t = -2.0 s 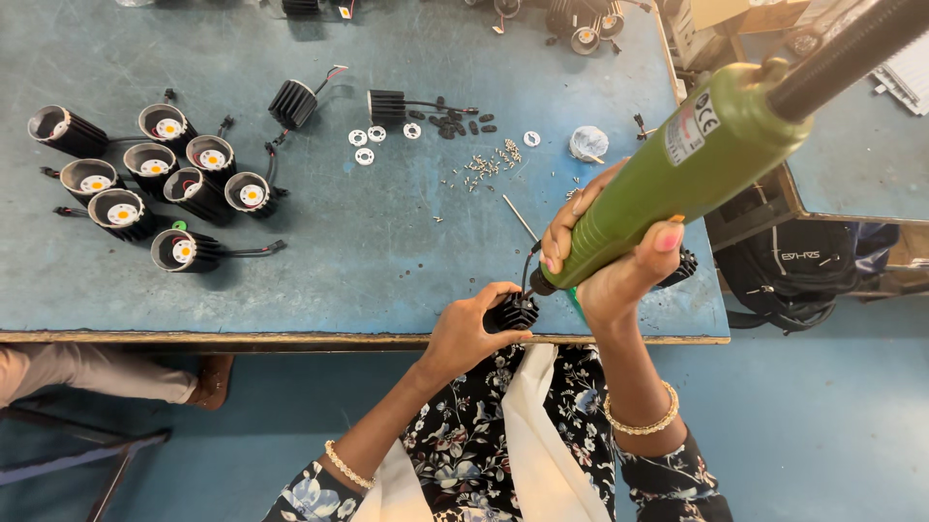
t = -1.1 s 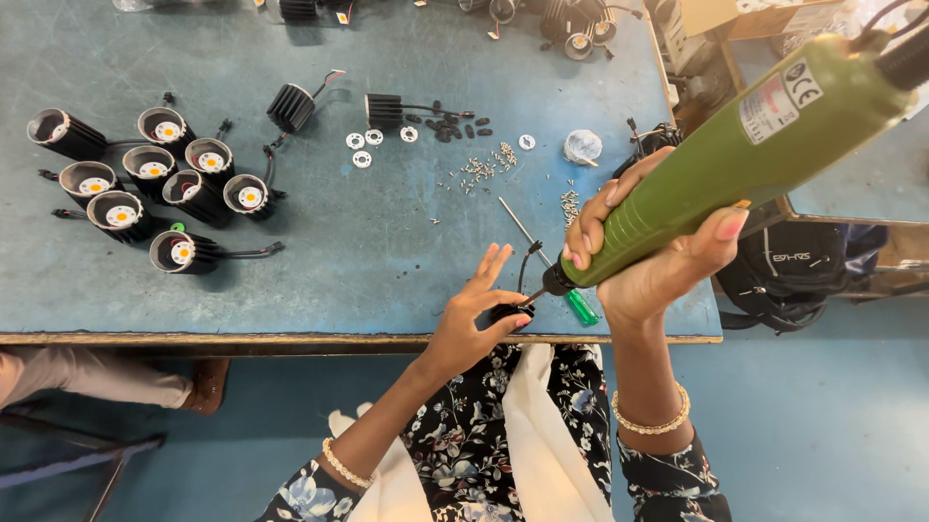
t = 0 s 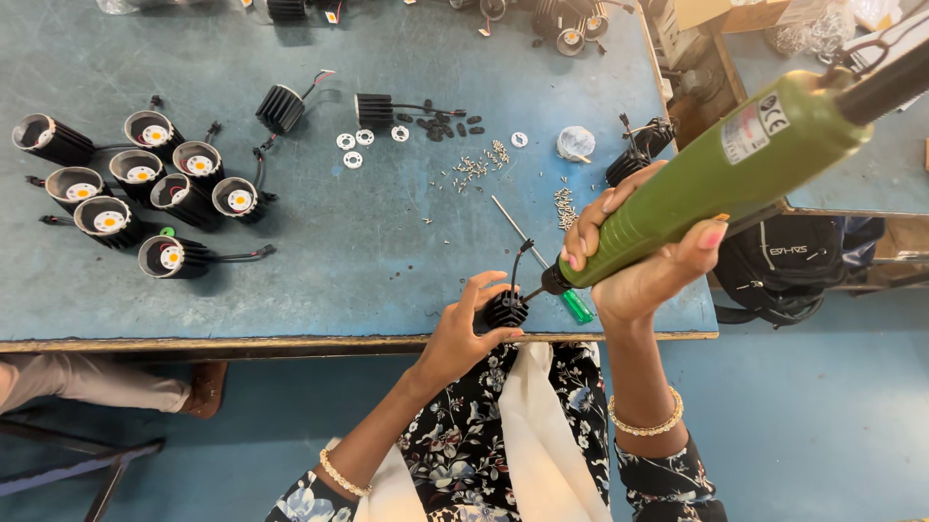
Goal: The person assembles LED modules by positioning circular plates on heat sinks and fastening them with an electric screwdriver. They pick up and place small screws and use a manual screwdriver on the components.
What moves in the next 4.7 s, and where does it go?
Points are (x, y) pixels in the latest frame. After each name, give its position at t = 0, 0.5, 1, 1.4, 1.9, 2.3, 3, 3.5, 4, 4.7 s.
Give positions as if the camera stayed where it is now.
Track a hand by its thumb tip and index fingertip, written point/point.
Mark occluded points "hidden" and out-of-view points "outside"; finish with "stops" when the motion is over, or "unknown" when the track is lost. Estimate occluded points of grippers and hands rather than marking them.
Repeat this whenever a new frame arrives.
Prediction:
green electric screwdriver: (700, 181) (694, 183) (681, 180) (682, 181) (721, 165) (773, 148) (850, 29) stops
left hand: (521, 334)/(500, 274) (523, 334)/(497, 282) (522, 331)/(495, 289) (522, 331)/(496, 293) (519, 312)/(501, 273) (512, 304)/(504, 301) (514, 325)/(509, 319) (451, 258)/(451, 245) (429, 157)/(425, 146) (472, 140)/(463, 131)
right hand: (733, 242)/(626, 210) (722, 242)/(615, 217) (704, 237)/(605, 212) (704, 233)/(603, 206) (752, 216)/(626, 199) (797, 204)/(672, 182) (556, 322)/(564, 296) (676, 300)/(680, 298) (672, 289)/(677, 281) (680, 287)/(681, 280)

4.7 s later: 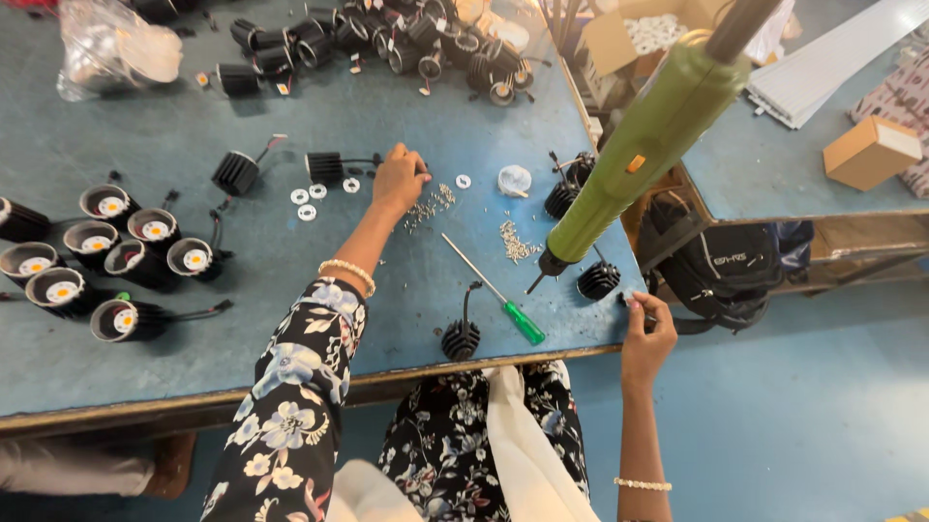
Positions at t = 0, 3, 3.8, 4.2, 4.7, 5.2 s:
black finned heat sink with cable: (460, 339) hidden (448, 343) (438, 332) (438, 336) (437, 340)
left hand: (431, 178)/(423, 169) (453, 358)/(449, 311) (455, 375)/(438, 309) (434, 352)/(426, 312) (437, 354)/(433, 318) (433, 359)/(436, 321)
right hand: (636, 301)/(637, 295) (471, 294)/(475, 296) (475, 360)/(476, 352) (454, 375)/(453, 367) (483, 351)/(483, 344) (488, 351)/(487, 346)

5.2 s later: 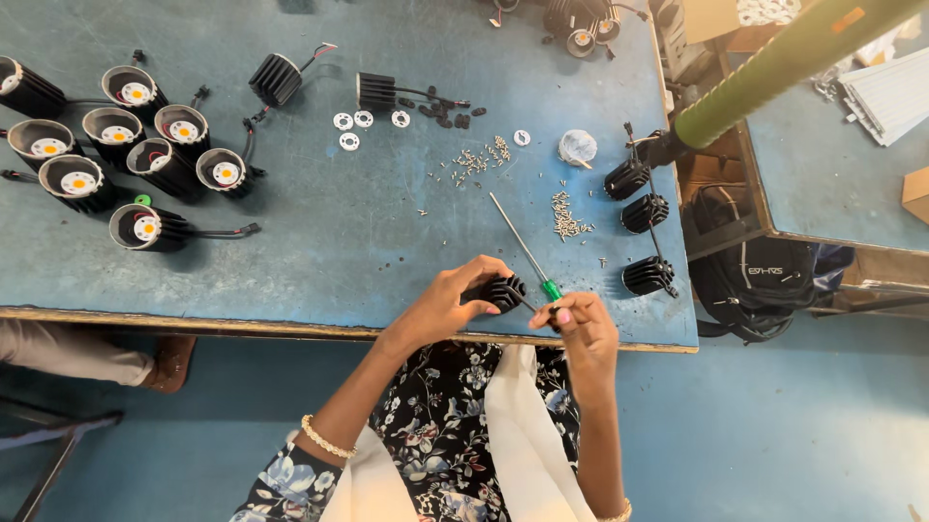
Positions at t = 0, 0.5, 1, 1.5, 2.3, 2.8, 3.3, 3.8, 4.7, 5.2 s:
small black cable clip: (555, 313) (540, 325) (518, 323) (554, 297) (518, 291) hidden hidden hidden hidden hidden
left hand: (497, 311)/(508, 274) (508, 311)/(516, 281) (491, 307)/(514, 283) (500, 306)/(514, 299) (504, 309)/(508, 301) (514, 299)/(516, 292) (512, 300)/(515, 289) stops
right hand: (561, 312)/(556, 307) (549, 325)/(545, 319) (527, 328)/(522, 323) (560, 299)/(559, 289) (526, 304)/(522, 291) (528, 316)/(524, 301) (476, 245)/(467, 233) (472, 189)/(468, 180) (462, 190)/(467, 182) (472, 176)/(469, 175)

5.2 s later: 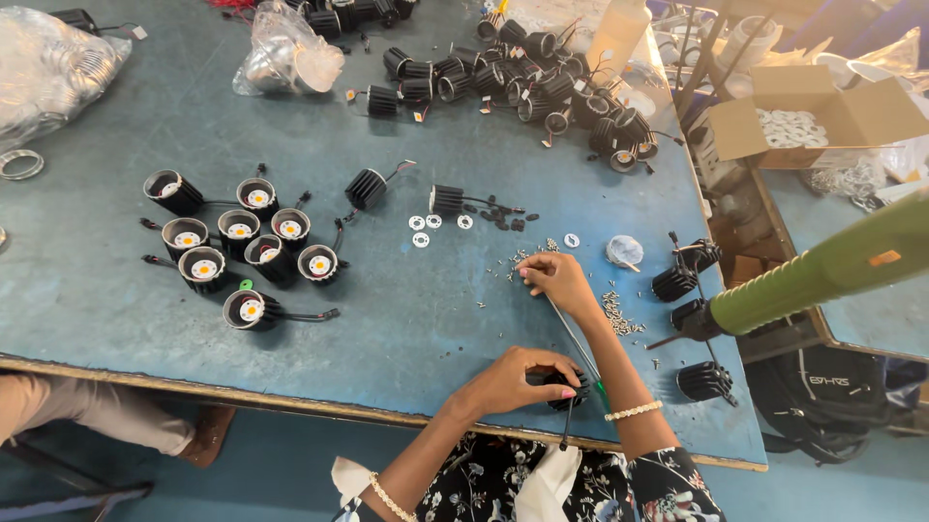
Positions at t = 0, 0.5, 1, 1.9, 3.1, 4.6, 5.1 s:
green electric screwdriver: (835, 268) (835, 268) (835, 268) (835, 268) (835, 268) (887, 222) outside
small silver screw: hidden (517, 270) (543, 285) (634, 335) (658, 365) (618, 321) (653, 310)
right hand: (522, 272)/(518, 270) (519, 271)/(520, 265) (546, 286)/(546, 282) (633, 340)/(646, 319) (656, 363)/(665, 370) (619, 324)/(622, 327) (652, 310)/(666, 313)

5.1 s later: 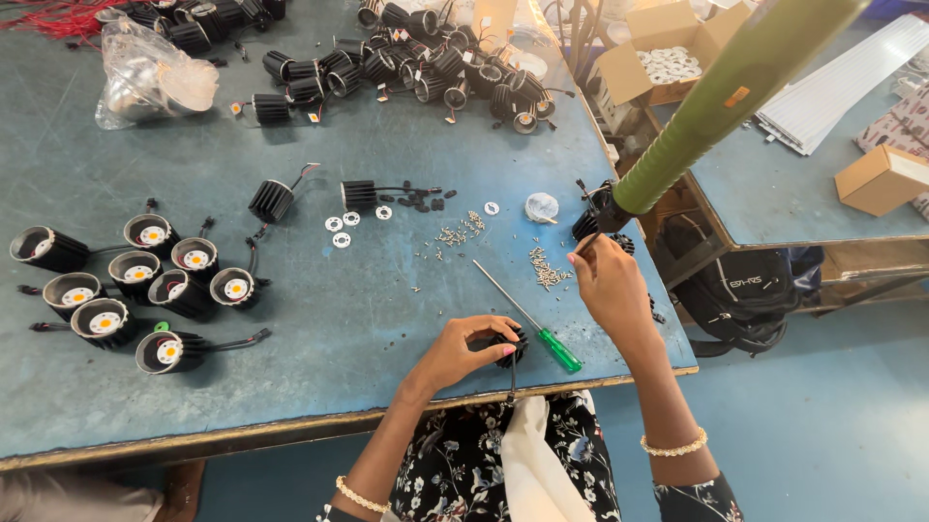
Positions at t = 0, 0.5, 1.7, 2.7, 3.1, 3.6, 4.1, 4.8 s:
green electric screwdriver: (726, 99) (735, 106) (718, 192) (655, 238) (644, 241) (646, 239) (647, 241) (643, 258)
small silver screw: (572, 255) (580, 262) (556, 340) (522, 350) hidden hidden hidden hidden
right hand: (571, 255)/(584, 255) (577, 261)/(598, 264) (762, 240)/(647, 234) (670, 260)/(602, 249) (649, 264)/(591, 247) (650, 263)/(592, 246) (652, 269)/(591, 249) (644, 278)/(585, 255)

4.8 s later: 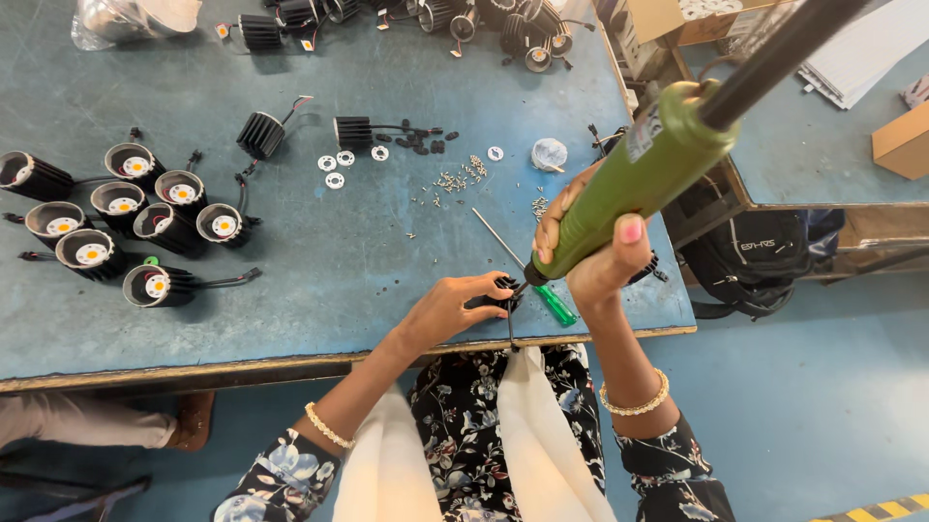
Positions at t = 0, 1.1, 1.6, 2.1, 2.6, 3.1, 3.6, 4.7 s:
green electric screwdriver: (631, 186) (640, 185) (641, 185) (637, 181) (638, 185) (637, 187) (629, 186) (647, 174)
right hand: (637, 223)/(581, 202) (649, 216)/(585, 202) (654, 218)/(586, 202) (653, 209)/(583, 196) (653, 217)/(582, 202) (649, 218)/(581, 204) (646, 216)/(578, 201) (673, 208)/(586, 199)

